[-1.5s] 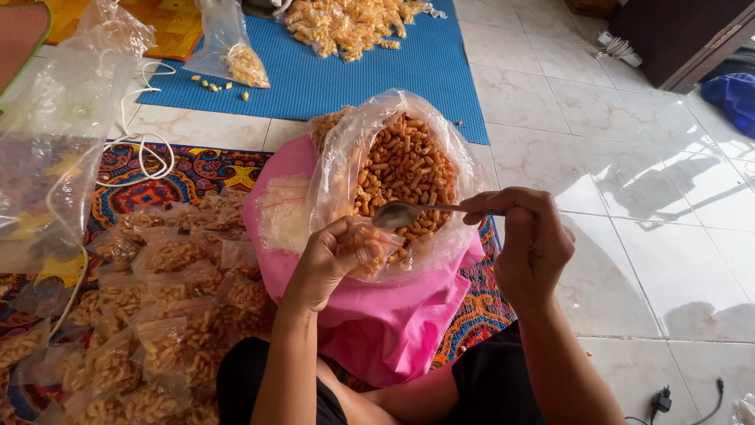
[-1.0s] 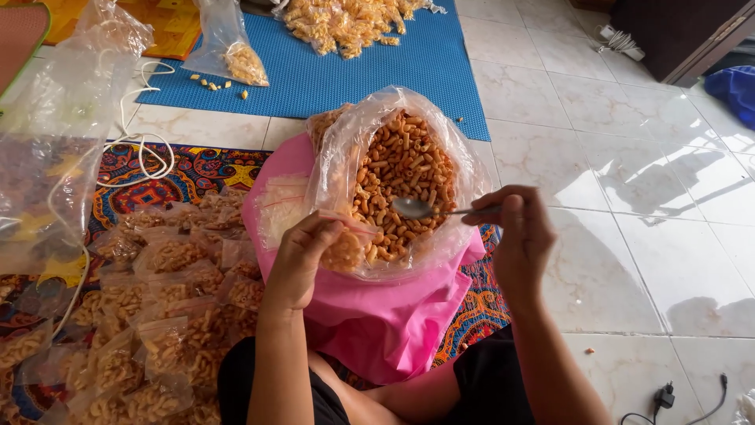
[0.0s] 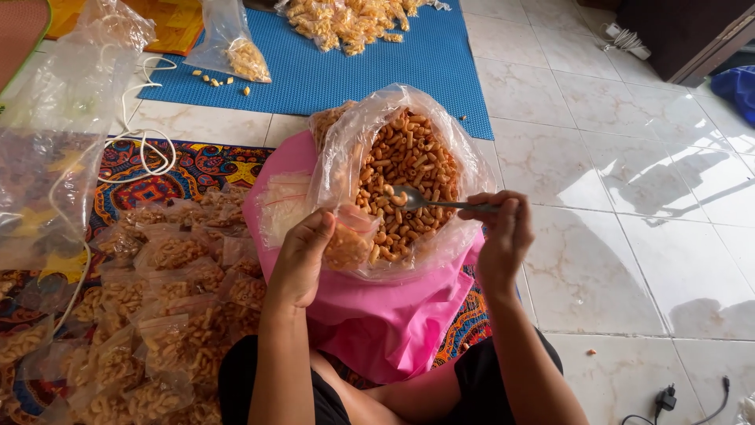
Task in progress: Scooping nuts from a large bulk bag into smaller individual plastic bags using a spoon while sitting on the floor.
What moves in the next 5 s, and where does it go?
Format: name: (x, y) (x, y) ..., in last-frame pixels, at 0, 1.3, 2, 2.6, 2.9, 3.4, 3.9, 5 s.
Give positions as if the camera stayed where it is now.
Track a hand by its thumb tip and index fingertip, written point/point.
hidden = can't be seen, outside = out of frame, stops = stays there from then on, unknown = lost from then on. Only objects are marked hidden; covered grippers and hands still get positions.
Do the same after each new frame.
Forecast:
metal spoon: (436, 203) (449, 203) (469, 291) (459, 322) (451, 352) (464, 399) (473, 418) (473, 405)
small clear zip bag: (348, 240) (378, 254) (406, 268) (403, 273) (403, 315) (173, 370) (168, 364) hidden
small clear zip bag: hidden hidden hidden hidden hidden hidden (279, 208) (251, 226)
left hand: (324, 221)/(341, 226) (382, 244)/(387, 233) (409, 270)/(414, 256) (415, 281)/(411, 273) (396, 304)/(405, 302) (150, 363)/(153, 359) (286, 206)/(265, 192) (232, 219)/(238, 214)
right hand: (518, 201)/(494, 202) (577, 223)/(528, 196) (437, 265)/(438, 263) (436, 284)/(437, 285) (435, 304)/(438, 308) (432, 337)/(423, 341) (444, 342)/(433, 344) (458, 330)/(436, 336)

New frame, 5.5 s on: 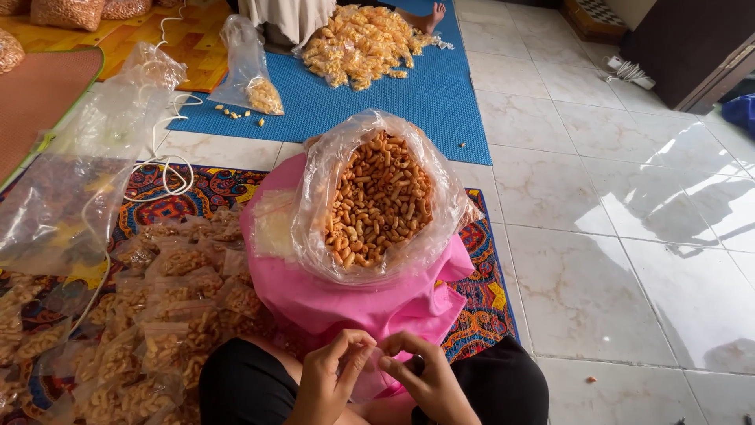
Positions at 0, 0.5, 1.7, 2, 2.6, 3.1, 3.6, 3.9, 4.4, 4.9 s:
metal spoon: (433, 385) (422, 365) (449, 391) (453, 396) hidden hidden (418, 257) (394, 227) (403, 241) (415, 236)
small clear zip bag: (369, 373) (374, 338) (362, 363) (362, 363) (362, 376) (362, 391) (354, 309) (349, 317) (348, 309) (346, 304)
left hand: (370, 353)/(370, 345) (387, 359)/(382, 353) (355, 359)/(355, 388) (360, 363)/(353, 387) (364, 352)/(367, 332) (376, 373)/(391, 362) (356, 291)/(369, 289) (347, 299)/(364, 295) (345, 285)/(362, 279) (345, 276)/(361, 269)
right hand: (380, 364)/(381, 359) (393, 357)/(392, 353) (386, 378)/(370, 372) (380, 376)/(376, 361) (383, 384)/(378, 379) (377, 406)/(384, 384) (437, 236)/(409, 228) (417, 207)/(405, 202) (447, 227)/(425, 228) (465, 211)/(451, 211)

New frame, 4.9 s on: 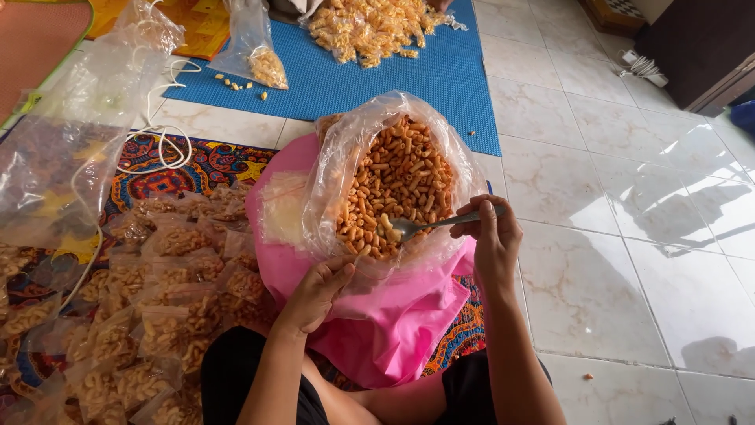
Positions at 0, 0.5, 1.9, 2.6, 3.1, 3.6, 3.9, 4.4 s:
metal spoon: (434, 224) (414, 236) (398, 208) (422, 201) (397, 247) (403, 246) (404, 233) (399, 219)
right hand: (489, 202)/(474, 201) (458, 212)/(446, 211) (464, 193)/(447, 198) (493, 195)/(472, 193) (445, 228)/(423, 226) (464, 216)/(438, 218) (473, 208)/(452, 213) (460, 208)/(444, 215)

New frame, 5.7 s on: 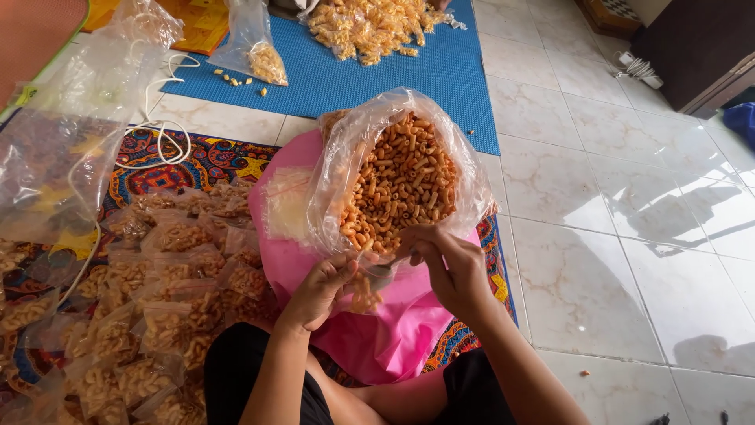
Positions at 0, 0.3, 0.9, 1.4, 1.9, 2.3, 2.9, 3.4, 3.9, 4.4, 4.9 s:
metal spoon: (389, 266) (394, 261) (408, 226) (419, 222) (428, 234) (399, 253) (426, 239) (403, 220) (422, 221) (428, 243) (396, 265)
right hand: (416, 237)/(399, 236) (433, 233)/(411, 234) (455, 233)/(434, 232) (474, 232)/(454, 235) (503, 209)/(476, 203) (453, 249)/(424, 242) (506, 219)/(473, 218) (440, 240)/(426, 241) (478, 235)/(458, 235) (502, 218)/(471, 222) (447, 249)/(423, 242)

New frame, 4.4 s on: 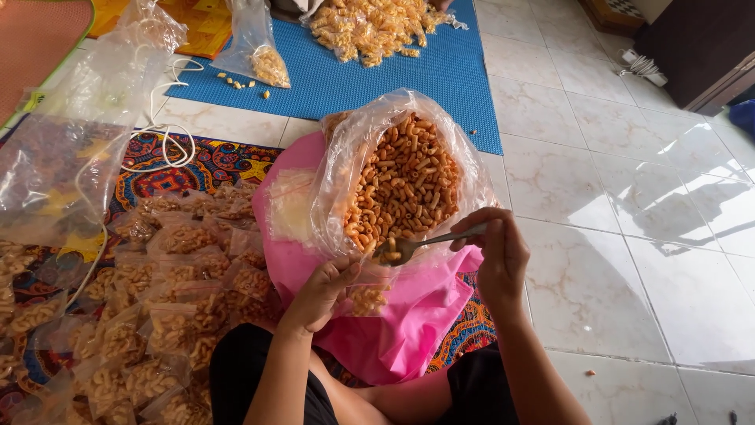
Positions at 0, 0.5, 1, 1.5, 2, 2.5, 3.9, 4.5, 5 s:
metal spoon: (427, 242) (395, 264) (431, 240) (405, 217) (417, 219) (437, 242) (414, 252) (421, 233) (405, 225)
right hand: (500, 217)/(470, 221) (445, 247)/(422, 241) (515, 220)/(482, 218) (444, 231)/(432, 231) (476, 231)/(455, 233) (514, 217)/(491, 214) (469, 216)/(444, 216) (476, 217)/(455, 226) (461, 234)/(441, 240)

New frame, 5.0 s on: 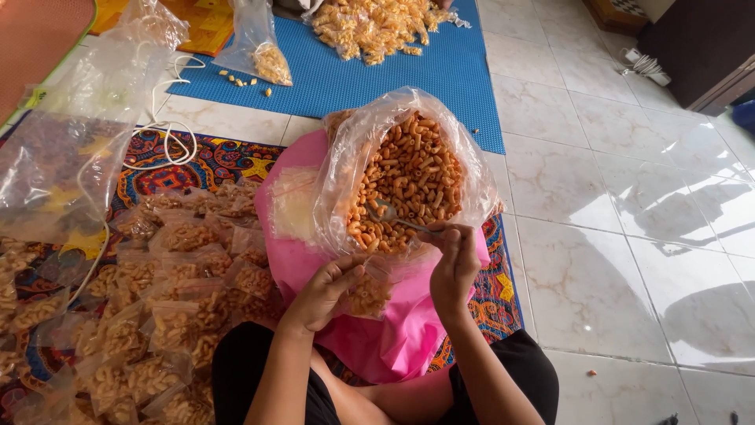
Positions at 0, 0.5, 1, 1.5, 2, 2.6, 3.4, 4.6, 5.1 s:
metal spoon: (405, 222) (437, 243) (402, 263) (429, 245) (410, 222) (432, 236) (435, 235) (411, 214) (403, 209)
right hand: (460, 230)/(441, 237) (520, 217)/(491, 221) (462, 271)/(431, 263) (515, 237)/(478, 236) (457, 235)/(438, 240) (517, 226)/(492, 227) (508, 232)/(482, 231) (461, 215)/(444, 220) (449, 224)/(433, 228)

